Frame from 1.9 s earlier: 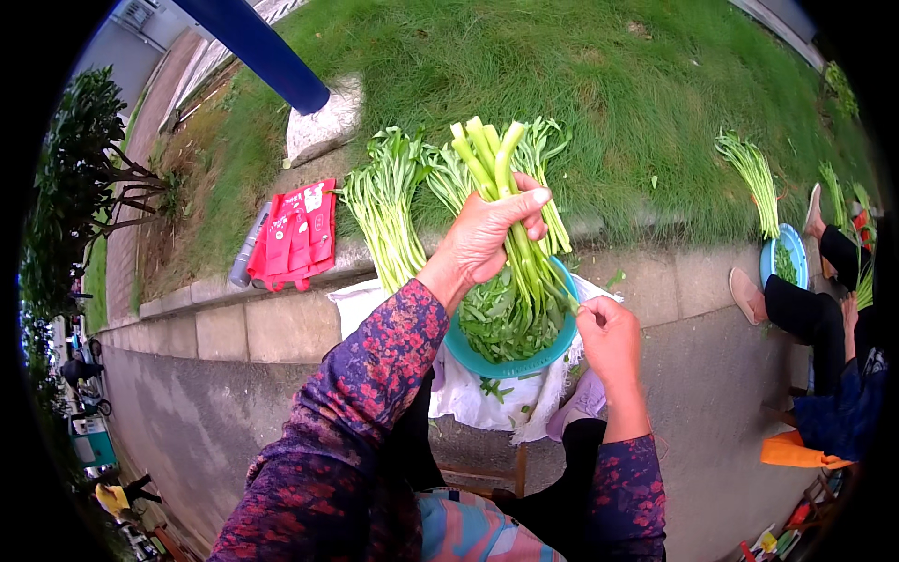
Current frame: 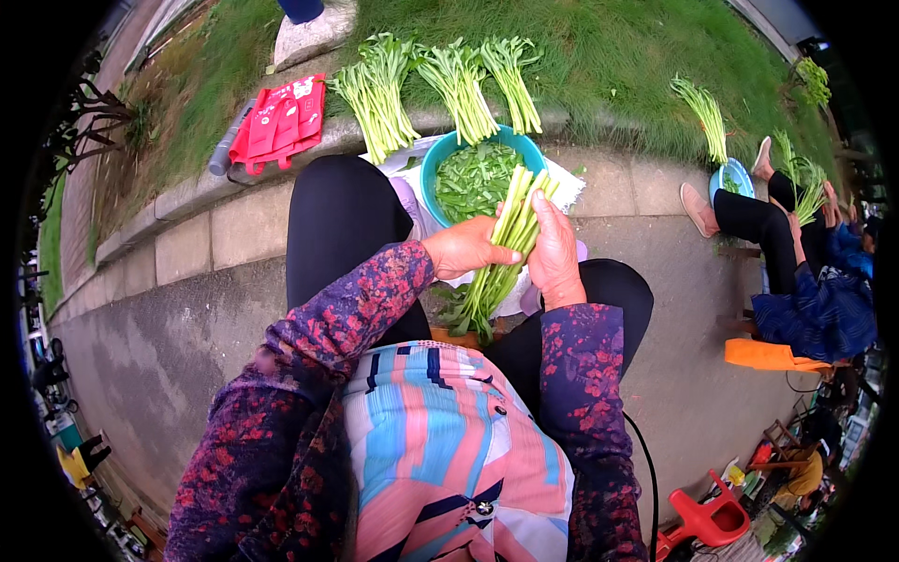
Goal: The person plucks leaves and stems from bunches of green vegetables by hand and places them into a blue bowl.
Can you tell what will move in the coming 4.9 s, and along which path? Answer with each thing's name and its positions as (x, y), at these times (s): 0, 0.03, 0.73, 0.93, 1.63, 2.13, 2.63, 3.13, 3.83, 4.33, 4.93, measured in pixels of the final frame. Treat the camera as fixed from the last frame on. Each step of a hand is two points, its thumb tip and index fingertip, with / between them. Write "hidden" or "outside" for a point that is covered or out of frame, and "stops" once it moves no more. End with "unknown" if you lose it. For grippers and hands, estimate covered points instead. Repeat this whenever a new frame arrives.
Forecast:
bunch of water spinach: (506, 253) (504, 255) (457, 213) (410, 184) (407, 175) (420, 164) (430, 168) (453, 112) (504, 89) (510, 90) (511, 86)
left hand: (520, 258)/(529, 249) (520, 259)/(529, 249) (470, 183)/(470, 190) (362, 127)/(388, 137) (370, 122)/(377, 130) (402, 126)/(406, 138) (414, 124)/(411, 140) (478, 96)/(471, 98) (508, 101)/(507, 99) (520, 103)/(527, 87) (446, 126)/(459, 118)
right hand: (544, 192)/(517, 192) (543, 191)/(516, 192) (541, 183)/(516, 185) (526, 196)/(513, 203) (487, 215)/(491, 209) (469, 229)/(472, 223) (495, 209)/(495, 210) (472, 248)/(473, 227) (493, 260)/(494, 228) (496, 251)/(496, 221) (476, 275)/(480, 262)

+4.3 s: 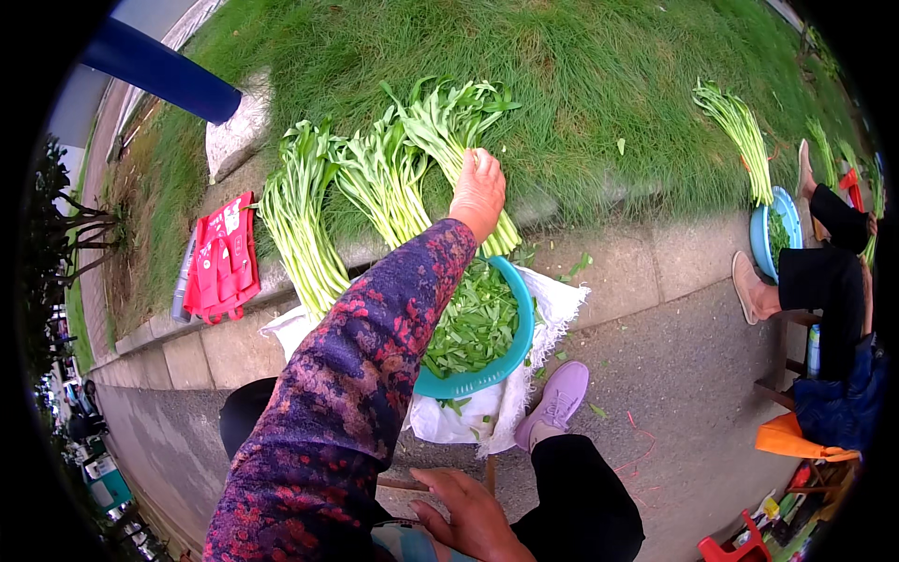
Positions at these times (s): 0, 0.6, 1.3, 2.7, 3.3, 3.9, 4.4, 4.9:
bunch of water spinach: (398, 197) (398, 197) (402, 208) (388, 211) (393, 218) (386, 191) (360, 176) (308, 154)
left hand: (485, 197)/(493, 167) (387, 259)/(402, 242) (416, 238)/(443, 227) (397, 228)/(405, 209) (383, 232)/(398, 223) (408, 210)/(409, 196) (381, 178)/(384, 173) (282, 130)/(297, 132)
right hand: (423, 507)/(423, 472) (407, 521)/(415, 500) (403, 517)/(406, 487) (397, 519)/(401, 489) (394, 521)/(396, 491) (393, 519)/(398, 488) (404, 350)/(403, 341) (414, 243)/(414, 231)

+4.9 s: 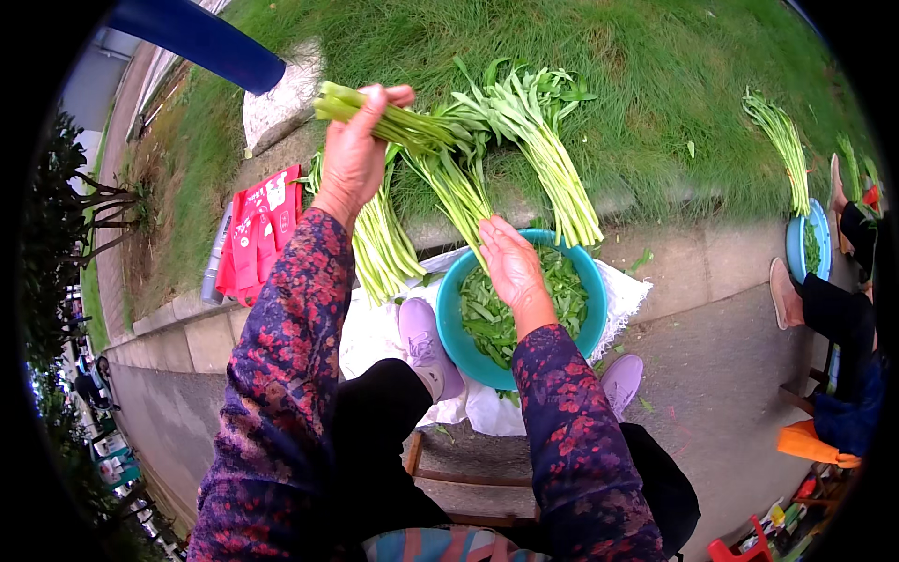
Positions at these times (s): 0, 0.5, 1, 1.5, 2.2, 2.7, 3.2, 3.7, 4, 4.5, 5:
bunch of water spinach: (393, 122) (209, 72) (378, 302) (545, 358) (622, 400) (612, 416) (571, 351) (569, 342) (575, 348) (573, 348) (597, 390)
left hand: (374, 90)/(389, 94) (139, 85)/(158, 78) (287, 222)/(320, 228) (574, 301)/(577, 304) (610, 336)/(638, 331) (645, 363)/(674, 317) (574, 244)/(592, 260) (591, 254)/(607, 255) (598, 263)/(616, 265) (602, 277)/(614, 272) (644, 367)/(649, 353)
right hand: (495, 228)/(489, 216) (495, 227)/(486, 221) (654, 232)/(640, 222) (531, 395)/(592, 288) (624, 391)/(582, 378) (623, 409)/(574, 408) (638, 335)/(599, 333) (584, 362)/(595, 342) (607, 361)/(601, 351) (637, 337)/(629, 335) (668, 342)/(660, 337)

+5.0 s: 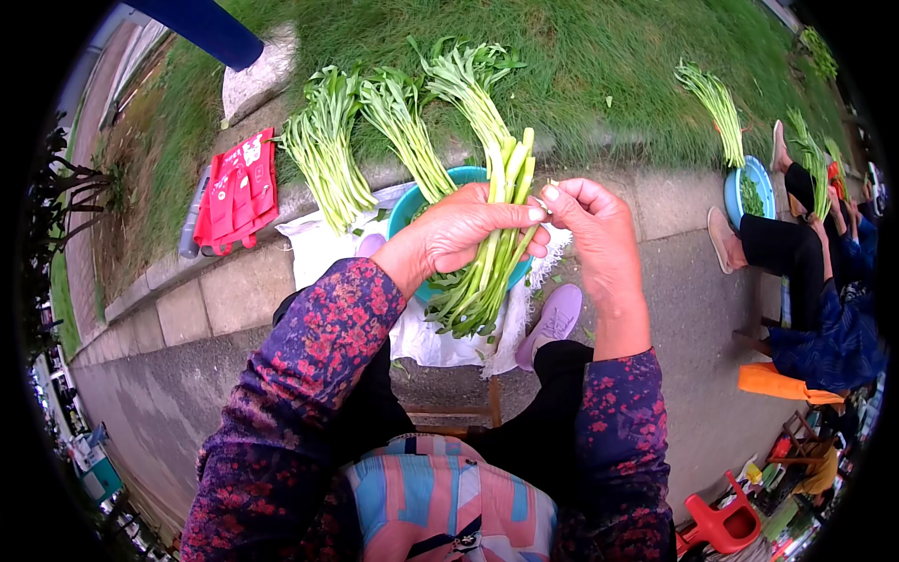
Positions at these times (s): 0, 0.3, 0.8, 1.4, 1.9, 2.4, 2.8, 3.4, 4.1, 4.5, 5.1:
bunch of water spinach: (503, 236) (505, 251) (504, 258) (490, 226) (465, 205) (429, 148) (495, 233) (504, 220) (510, 246) (497, 239) (455, 207)
single water spinach stalk: hidden hidden (534, 234) (544, 252) (601, 327) (611, 321) (545, 247) (534, 227) hidden hidden hidden
left hand: (537, 212)/(545, 211) (548, 235)/(553, 230) (552, 245)/(551, 230) (525, 186)/(539, 197) (486, 146)/(492, 152) (488, 144)/(484, 143) (548, 206)/(546, 214) (549, 213)/(545, 220) (549, 243)/(556, 238) (544, 204)/(544, 218) (490, 157)/(492, 174)
right hand: (549, 187)/(548, 191) (551, 185)/(552, 189) (536, 195)/(542, 194) (594, 191)/(579, 182) (683, 273)/(660, 265) (688, 254)/(665, 253) (578, 181)/(571, 184) (566, 185)/(564, 177) (564, 192)/(560, 184) (566, 167)/(563, 171) (552, 144)/(540, 143)

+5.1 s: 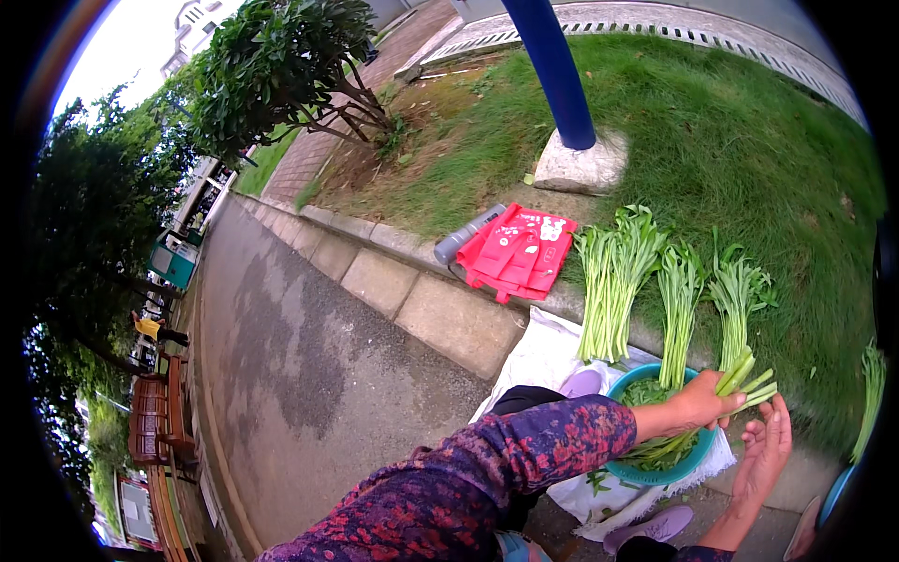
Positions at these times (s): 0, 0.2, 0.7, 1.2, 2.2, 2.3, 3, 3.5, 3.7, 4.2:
bunch of water spinach: (702, 414) (709, 415) (722, 420) (719, 445) (720, 417) (720, 416) (731, 437) (721, 441) (725, 429) (718, 415)
left hand: (746, 396)/(736, 407) (751, 376)/(743, 391) (752, 405)/(757, 405) (741, 450)/(747, 444) (757, 384)/(753, 387) (756, 383)/(750, 388) (759, 391)/(764, 393) (755, 418)/(756, 426) (753, 425)/(755, 421) (728, 449)/(742, 429)
right hand: (780, 409)/(773, 402) (766, 406)/(753, 407) (742, 412)/(751, 390) (750, 423)/(746, 413) (699, 430)/(734, 400) (701, 429)/(733, 401) (725, 442)/(718, 425) (711, 458)/(695, 446) (724, 447)/(733, 432) (757, 441)/(760, 436)

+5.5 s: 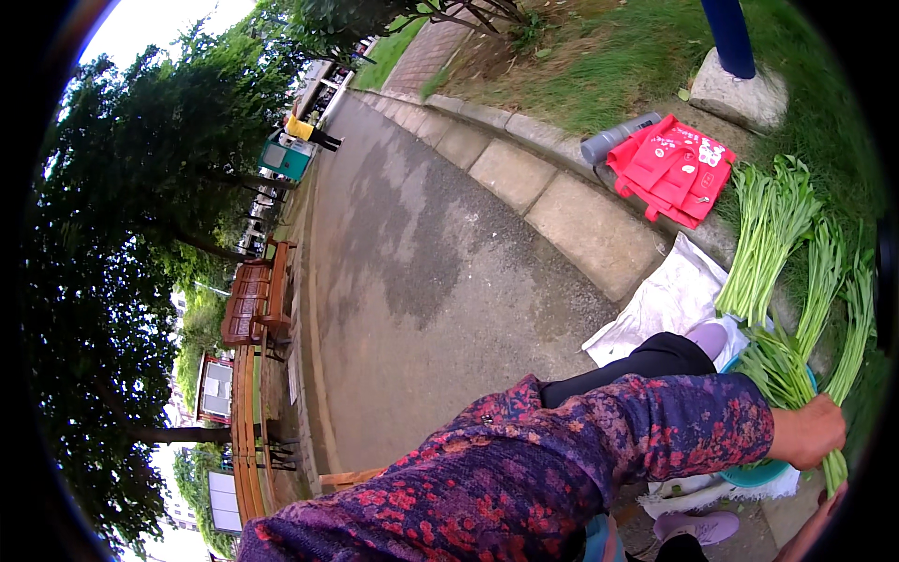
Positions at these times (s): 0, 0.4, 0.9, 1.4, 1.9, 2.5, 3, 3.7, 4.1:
left hand: (809, 460)/(814, 456) (808, 467)/(811, 461) (809, 470)/(815, 461) (828, 475)/(844, 438) (826, 456)/(829, 438) (800, 479)/(805, 460) (803, 477)/(810, 458) (812, 473)/(821, 449) (797, 483)/(812, 463)

